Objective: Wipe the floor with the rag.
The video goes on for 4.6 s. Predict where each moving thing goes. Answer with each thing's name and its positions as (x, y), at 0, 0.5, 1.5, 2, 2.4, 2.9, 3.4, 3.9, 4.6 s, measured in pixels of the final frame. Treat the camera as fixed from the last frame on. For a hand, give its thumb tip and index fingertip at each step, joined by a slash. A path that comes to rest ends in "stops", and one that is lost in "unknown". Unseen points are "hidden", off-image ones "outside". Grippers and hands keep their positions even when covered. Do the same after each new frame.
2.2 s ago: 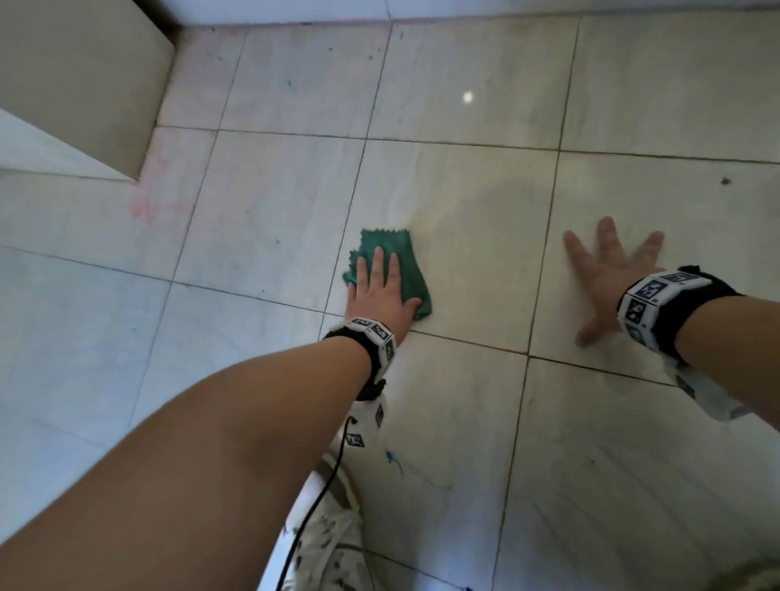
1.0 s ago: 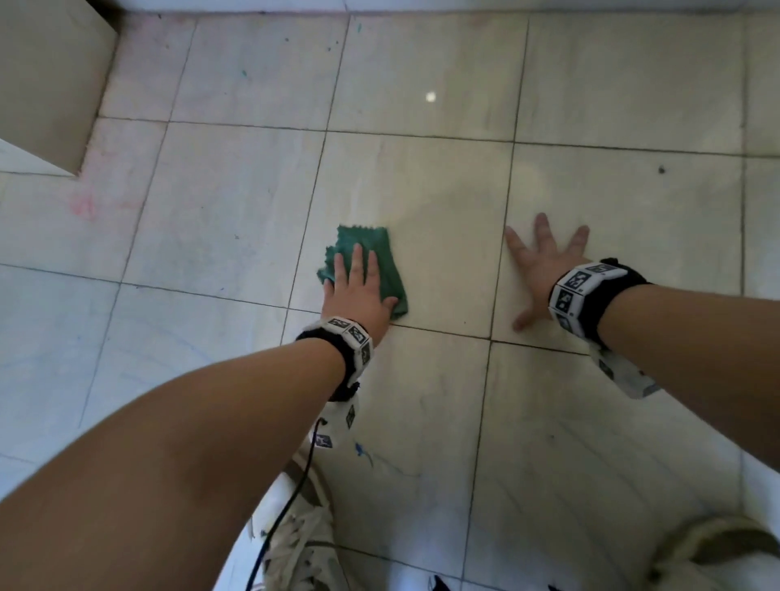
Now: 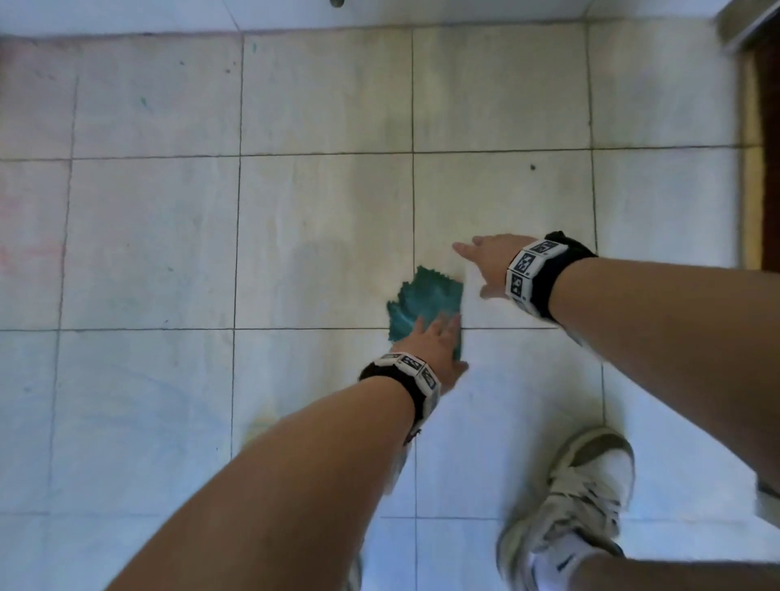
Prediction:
green rag: (427, 311) (426, 312) (426, 312) (426, 312) (426, 312) (426, 312) (448, 390) (442, 393) (470, 432)
left hand: (463, 362)/(458, 312) (447, 455)/(445, 334) outside outside outside/(409, 579) (427, 506)/(410, 444) (419, 494)/(404, 422) (412, 484)/(399, 411) (412, 484)/(400, 412)
right hand: (489, 291)/(461, 239) (598, 386)/(560, 282) outside outside (539, 575)/(518, 494) (435, 413)/(433, 364) (440, 439)/(443, 393) (428, 444)/(428, 395) (470, 478)/(461, 425)

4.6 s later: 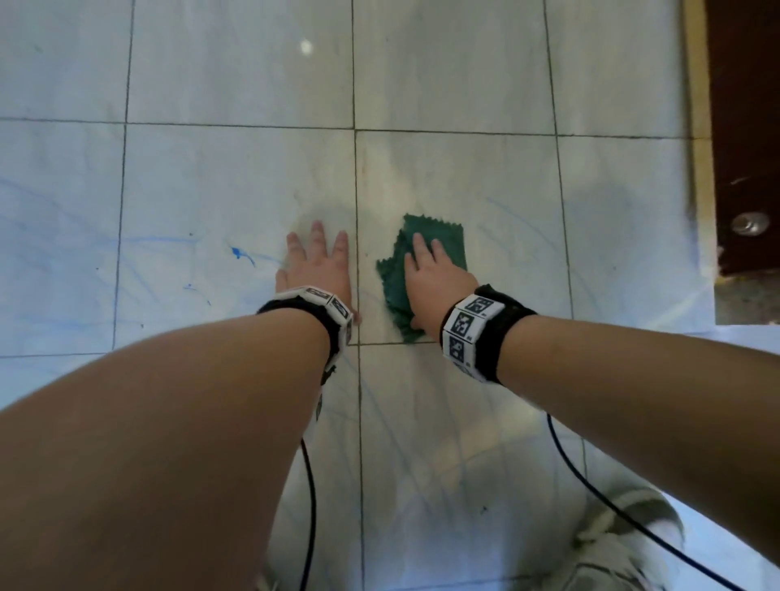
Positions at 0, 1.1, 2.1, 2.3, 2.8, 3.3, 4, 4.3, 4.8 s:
green rag: (423, 273) (404, 323) (527, 205) (426, 333) (573, 217) (540, 225) (548, 204) (461, 269) (500, 165)
left hand: (355, 317)/(339, 230) (349, 325)/(341, 234) (378, 317)/(375, 227) (390, 310)/(394, 224) (392, 313)/(393, 228) (391, 312)/(390, 226) (391, 313)/(390, 226) (394, 313)/(388, 224) (395, 310)/(364, 224)
right hand: (422, 305)/(411, 246) (410, 356)/(382, 298) (499, 233)/(521, 180) (428, 367)/(402, 305) (547, 240)/(573, 192) (517, 252)/(539, 199) (518, 222)/(549, 175) (446, 297)/(457, 238) (472, 191)/(492, 138)

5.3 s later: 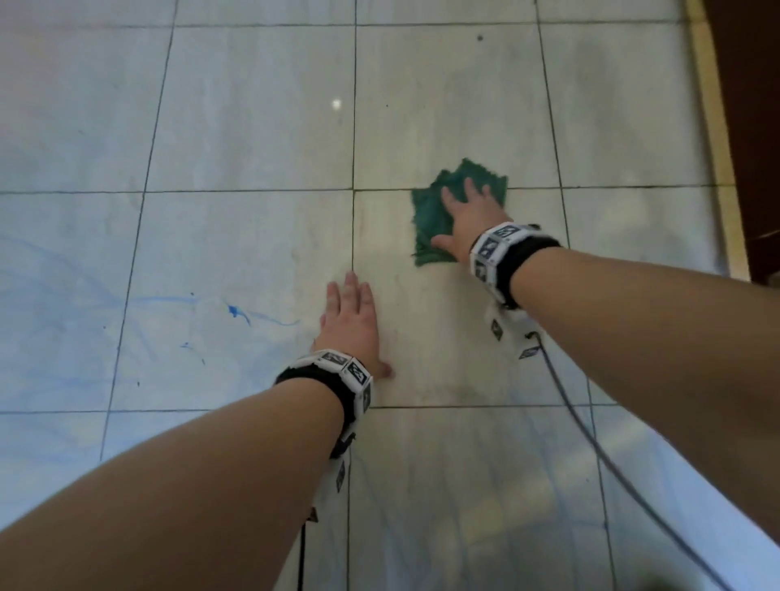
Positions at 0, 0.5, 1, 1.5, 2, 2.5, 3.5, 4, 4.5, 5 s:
green rag: (457, 211) (445, 364) (498, 367) (668, 389) (622, 325) (441, 350) (483, 275) (542, 213) (374, 302) (331, 312)
left hand: (391, 368)/(358, 279) (392, 362)/(364, 276) (439, 384)/(441, 298) (438, 390)/(438, 300) (438, 389)/(440, 299) (401, 380)/(408, 293) (401, 380)/(401, 287) (398, 380)/(400, 288) (369, 373)/(327, 292) (355, 346)/(356, 293)
right hand: (431, 239)/(447, 183) (432, 400)/(432, 333) (474, 397)/(490, 333) (627, 388)/(681, 360) (581, 338)/(621, 292) (407, 386)/(416, 322) (465, 303)/(477, 247) (511, 238)/(533, 186) (352, 345)/(343, 283) (412, 339)/(418, 281)

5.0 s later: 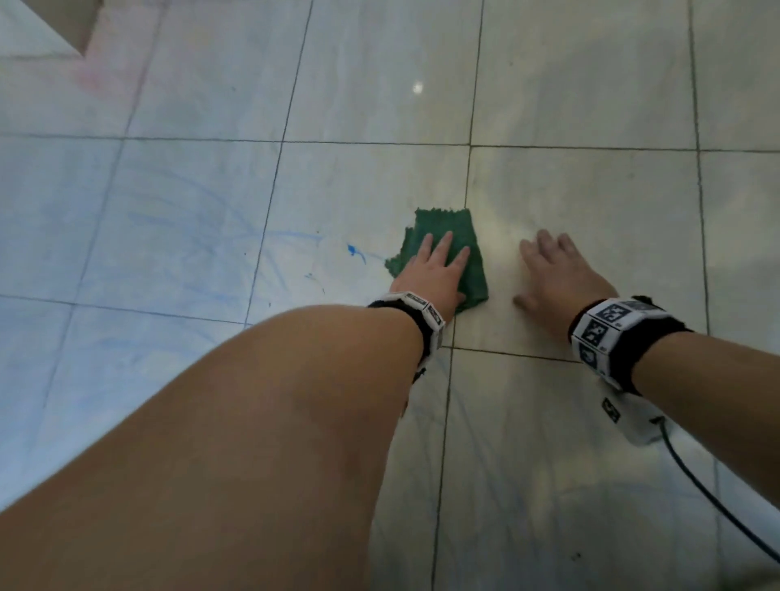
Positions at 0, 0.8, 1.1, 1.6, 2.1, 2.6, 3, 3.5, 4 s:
green rag: (440, 260) (417, 270) (319, 243) (436, 264) (297, 272) (446, 298) (349, 280) (282, 262) (308, 180)
left hand: (460, 293)/(465, 244) (438, 308)/(438, 256) (347, 272)/(330, 224) (456, 310)/(459, 257) (328, 303)/(310, 254) (473, 347)/(476, 290) (377, 318)/(368, 261) (313, 285)/(291, 238) (336, 199)/(318, 154)
right hand: (515, 293)/(526, 238) (448, 309)/(473, 228) (447, 319)/(465, 226) (450, 323)/(465, 228) (457, 329)/(463, 229) (484, 323)/(462, 230) (481, 330)/(462, 228) (477, 330)/(457, 226) (470, 328)/(457, 224)

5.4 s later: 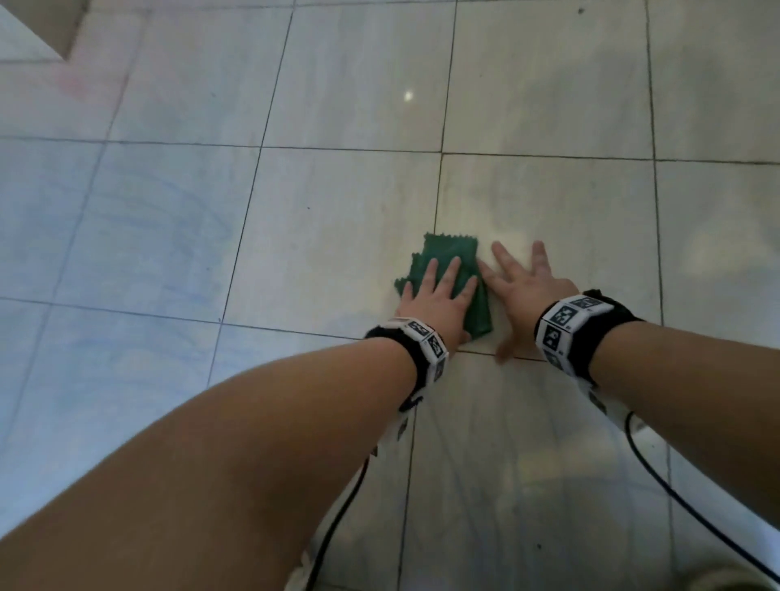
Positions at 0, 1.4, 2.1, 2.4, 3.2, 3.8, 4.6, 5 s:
green rag: (445, 285) (293, 257) (301, 223) (337, 220) (432, 235) (543, 385) (539, 408) (539, 408)
left hand: (469, 336)/(475, 277) (323, 287)/(303, 237) (335, 249)/(317, 205) (365, 258)/(354, 205) (449, 280)/(464, 228) (562, 440)/(587, 388) (503, 454)/(491, 416) unknown
right hand: (496, 366)/(477, 260) (495, 366)/(472, 260) (490, 361)/(463, 252) (485, 356)/(460, 249) (483, 354)/(464, 255) (541, 351)/(537, 294) (697, 355)/(647, 286) unknown

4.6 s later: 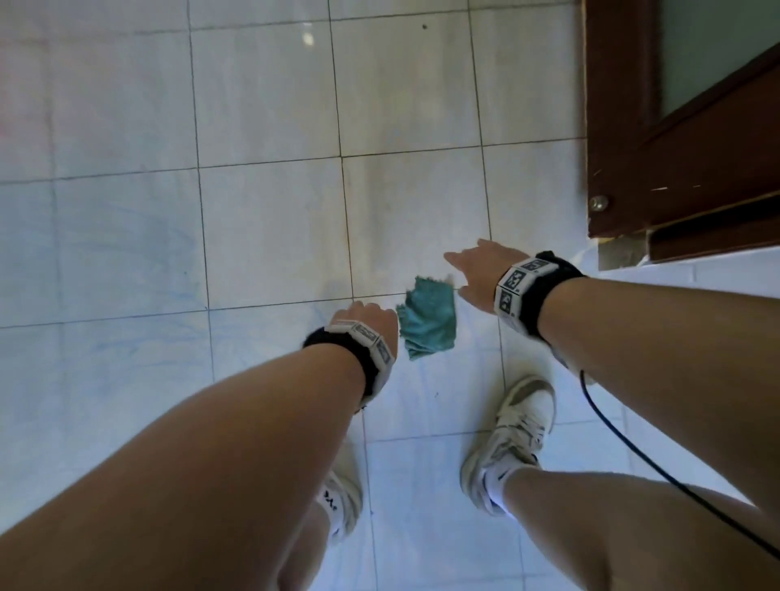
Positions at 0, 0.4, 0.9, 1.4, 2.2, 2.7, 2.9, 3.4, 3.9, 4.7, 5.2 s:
green rag: (428, 318) (428, 318) (428, 318) (428, 318) (428, 318) (427, 311) (427, 309) (418, 330) (452, 325) (471, 305) (450, 351)
left hand: (386, 339)/(382, 325) (322, 431)/(315, 419) (370, 561)/(358, 526) outside/(381, 561) (399, 414)/(389, 354) (379, 387)/(367, 329) (380, 392)/(370, 333) stops
right hand: (462, 279)/(448, 248) (507, 350)/(498, 295) (566, 456)/(538, 381) (550, 489)/(525, 413) (420, 335)/(437, 293) (417, 331)/(427, 287) (417, 332)/(424, 284) (413, 356)/(408, 305) (434, 351)/(451, 299) (449, 331)/(469, 280) (439, 381)/(448, 326)

